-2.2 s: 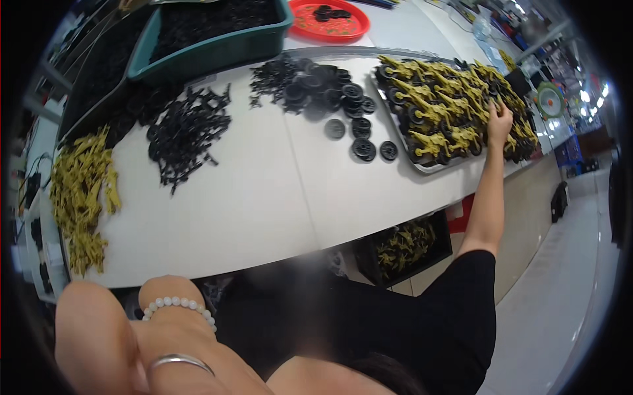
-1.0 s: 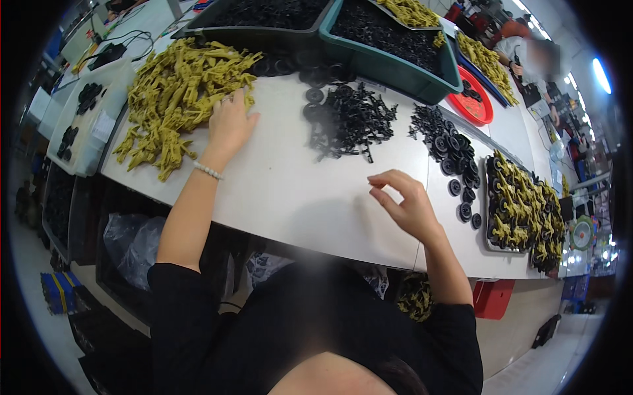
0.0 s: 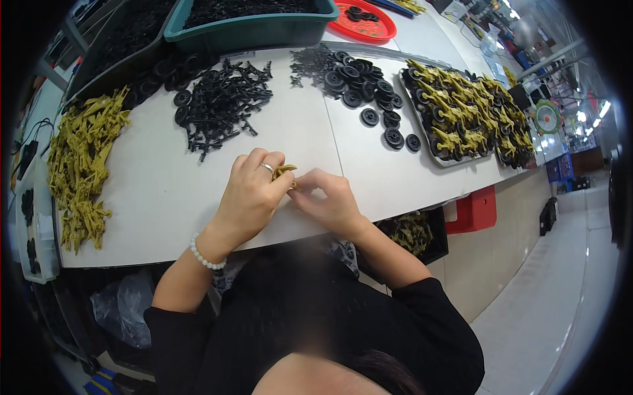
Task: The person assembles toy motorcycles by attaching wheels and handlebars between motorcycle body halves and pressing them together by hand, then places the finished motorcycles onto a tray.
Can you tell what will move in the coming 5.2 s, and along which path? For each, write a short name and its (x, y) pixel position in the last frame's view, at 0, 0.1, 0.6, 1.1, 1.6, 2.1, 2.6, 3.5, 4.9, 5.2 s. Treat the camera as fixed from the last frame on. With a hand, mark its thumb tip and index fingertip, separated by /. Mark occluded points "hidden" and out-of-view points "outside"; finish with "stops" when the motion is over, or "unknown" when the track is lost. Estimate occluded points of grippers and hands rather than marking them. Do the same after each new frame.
yellow motorcycle body half: (282, 172) (288, 172) (204, 179) (195, 190) stops
black spoked toy wheel: (369, 118) (369, 118) (369, 118) (359, 129) (351, 172) (336, 178) (331, 181) (312, 190) (315, 182) (315, 179)
black spoked toy wheel: (182, 98) (182, 98) (182, 98) (182, 98) (189, 98) (183, 97) (177, 86) (259, 202) hidden hidden
small black kickstand: hidden hidden hidden hidden hidden hidden hidden hidden (333, 166) (323, 191)
left hand: (279, 187)/(286, 174) (281, 189)/(289, 178) (203, 190)/(210, 179) (176, 155)/(171, 142) (187, 96)/(176, 95) (184, 100)/(174, 93) (180, 103)/(175, 88) (260, 217)/(256, 194) (284, 206)/(284, 183) (285, 205)/(285, 181)
right hand: (293, 192)/(294, 184) (299, 191)/(299, 184) (350, 148)/(360, 138) (362, 143)/(364, 119) (352, 186)/(355, 159) (343, 191)/(337, 161) (334, 194)/(329, 168) (320, 195)/(317, 167) (336, 172)/(331, 158) (324, 191)/(320, 176)

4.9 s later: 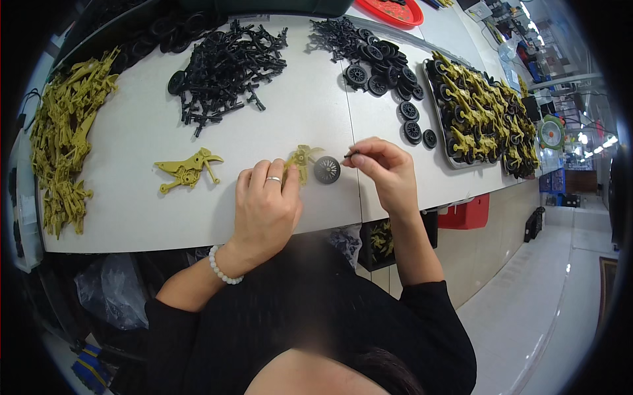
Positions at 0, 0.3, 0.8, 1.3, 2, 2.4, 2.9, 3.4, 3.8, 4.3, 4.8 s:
yellow motorcycle body half: (300, 161) (300, 162) (300, 160) (300, 162) (299, 160) (300, 159) (301, 160) (300, 158) (305, 162) (299, 174) (299, 174)
yellow motorcycle body half: (188, 169) (188, 169) (188, 169) (188, 169) (188, 169) (188, 169) (188, 169) (188, 169) (188, 169) (179, 170) (297, 170)
small black kickstand: (349, 155) (334, 181) (334, 184) (312, 184) (313, 183) (314, 182) (312, 186) (310, 190) stops
left hand: (288, 193)/(292, 167) (289, 192)/(293, 166) (289, 190)/(291, 166) (289, 189)/(289, 165) (295, 187)/(292, 167) (294, 186)/(292, 166) (296, 184)/(294, 166) (295, 184)/(292, 165) (290, 189)/(289, 167) (175, 188)/(168, 169) (280, 191)/(281, 167)
right hand: (352, 162)/(348, 146) (336, 182)/(334, 165) (338, 181)/(336, 167) (319, 189)/(318, 182) (317, 193)/(313, 186) (320, 189)/(315, 174) (316, 192)/(308, 180) (318, 188)/(314, 175) (318, 194)/(313, 176) (355, 173)/(352, 158) (332, 175)/(334, 150)

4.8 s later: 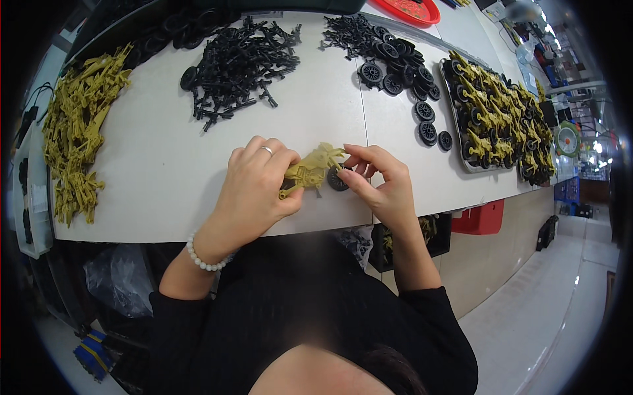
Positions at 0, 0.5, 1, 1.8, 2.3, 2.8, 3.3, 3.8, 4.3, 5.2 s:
yellow motorcycle body half: (309, 168) (309, 169) (308, 169) (310, 175) (310, 168) (313, 170) (319, 208) (319, 215) (317, 208) (316, 204)
black toy handlebar: hidden hidden hidden hidden hidden (298, 61) (349, 132) (341, 126) (316, 146) (321, 153)
left hand: (290, 188)/(292, 164) (291, 188)/(293, 164) (290, 184)/(293, 162) (296, 196)/(294, 167) (292, 187)/(293, 155) (294, 190)/(295, 157) (291, 218)/(299, 184) (293, 229)/(302, 197) (295, 224)/(300, 194) (296, 220)/(297, 194)
right hand: (344, 174)/(347, 149) (340, 174)/(340, 154) (339, 175)/(342, 156) (325, 173)/(332, 156) (360, 77)/(363, 71) (298, 65)/(307, 59) (354, 121)/(346, 115) (347, 134)/(353, 128) (327, 146)/(321, 143) (332, 157)/(333, 149)

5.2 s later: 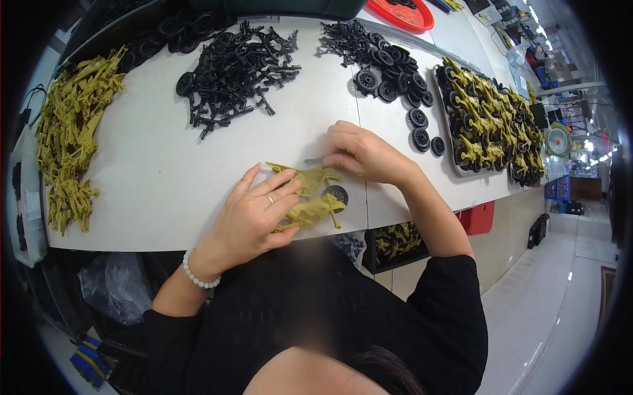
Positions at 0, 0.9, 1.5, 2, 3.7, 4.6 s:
yellow motorcycle body half: (312, 211) (306, 182) (303, 181) (305, 181) (311, 196) (310, 192)
black spoked toy wheel: (335, 197) (335, 200) (335, 202) (333, 201) (349, 192) (351, 190)
black spoked toy wheel: (281, 192) (281, 192) (281, 192) (282, 190) (274, 205) hidden
black toy handlebar: (316, 161) (323, 160) (323, 160) (323, 160) (333, 174) (324, 172)
left hand: (293, 227)/(293, 202) (285, 199)/(289, 166) (283, 197)/(292, 168) (289, 195)/(296, 171) (304, 206)/(299, 188) (312, 208)/(306, 198)
right hand: (327, 165)/(328, 157) (338, 199)/(338, 183) (335, 198)/(342, 188) (333, 199)/(339, 190) (328, 195)/(324, 174) (320, 196)/(318, 172)

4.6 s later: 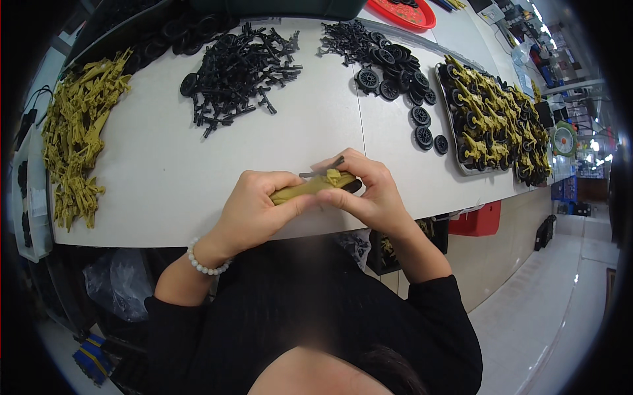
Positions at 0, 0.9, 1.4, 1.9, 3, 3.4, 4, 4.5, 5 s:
yellow motorcycle body half: (313, 183) (288, 165) (285, 168) (285, 170) (288, 160) (285, 163) (281, 163) (290, 159) (289, 163)
yellow motorcycle body half: (312, 189) (285, 167) (283, 169) (283, 171) (286, 161) (283, 164) stops
black spoked toy wheel: (349, 185) (323, 150) (320, 145) (321, 152) (318, 135) (317, 137) (308, 141) (304, 136) (303, 141)
black spoked toy wheel: hidden (286, 205) (292, 200) (292, 205) (294, 203) (292, 199) (294, 202) (293, 213) (298, 217)
black toy handlebar: (324, 169) (262, 139) (256, 144) (257, 147) (261, 137) (257, 141) (250, 141) (274, 129) (271, 132)
left hand: (313, 204)/(308, 195) (282, 175)/(296, 168) (285, 178)/(292, 168) (285, 180)/(291, 169) (283, 163)/(297, 163) (285, 170)/(293, 164) (277, 174)/(291, 167) (267, 169)/(302, 175) (273, 175)/(303, 172)
right hand: (320, 192)/(319, 169) (313, 201)/(310, 170) (303, 195)/(314, 171) (303, 196)/(308, 179) (312, 184)/(309, 163) (310, 187)/(307, 164) (298, 195)/(307, 174) (301, 192)/(308, 180) (302, 194)/(313, 185)

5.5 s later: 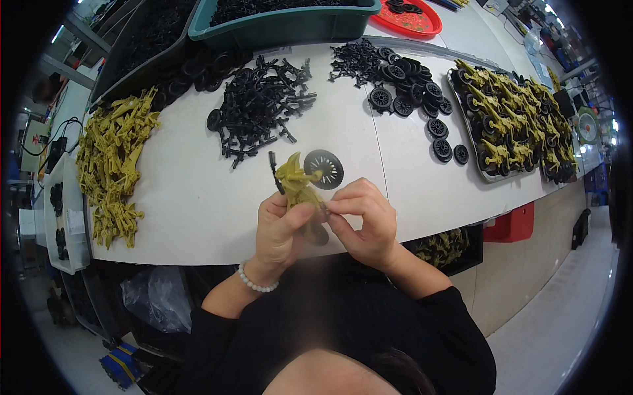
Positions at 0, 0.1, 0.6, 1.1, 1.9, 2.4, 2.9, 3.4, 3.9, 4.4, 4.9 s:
yellow motorcycle body half: (300, 190) (297, 191) (297, 203) (297, 218) (300, 197) (301, 197) (303, 196) (299, 217) (298, 201) (331, 201) (331, 199)
yellow motorcycle body half: (297, 192) (294, 195) (295, 214) (295, 228) (298, 199) (299, 198) (301, 198) (300, 227) (297, 208) (332, 206) (333, 204)
black spoked toy wheel: (322, 170) (319, 176) (317, 202) (321, 222) (314, 165) (319, 164) (321, 164) (324, 213) (322, 192) (356, 201) hidden
small black kickstand: (327, 209) (332, 212) (338, 215) (333, 211) (326, 204) (333, 199) (336, 197) (343, 218) (341, 208) hidden hidden
black toy handlebar: (276, 173) (267, 176) (255, 207) (259, 225) (270, 192) (275, 190) (276, 189) (259, 229) (263, 207) (299, 192) (331, 178)
left hand: (303, 208)/(312, 194) (303, 213)/(312, 195) (314, 225)/(313, 200) (320, 227)/(316, 209) (305, 203)/(312, 196) (309, 199)/(316, 194) (312, 201)/(318, 191) (324, 232)/(315, 208) (317, 217)/(312, 199) (333, 218)/(323, 210) (332, 226)/(329, 206)
right hand: (323, 217)/(330, 206) (320, 223)/(330, 203) (320, 223)/(329, 202) (323, 226)/(330, 209) (325, 211)/(328, 203) (328, 204)/(329, 200) (333, 203)/(333, 195) (325, 229)/(327, 201) (324, 217)/(327, 196) (327, 224)/(326, 191) (353, 203)/(349, 180)

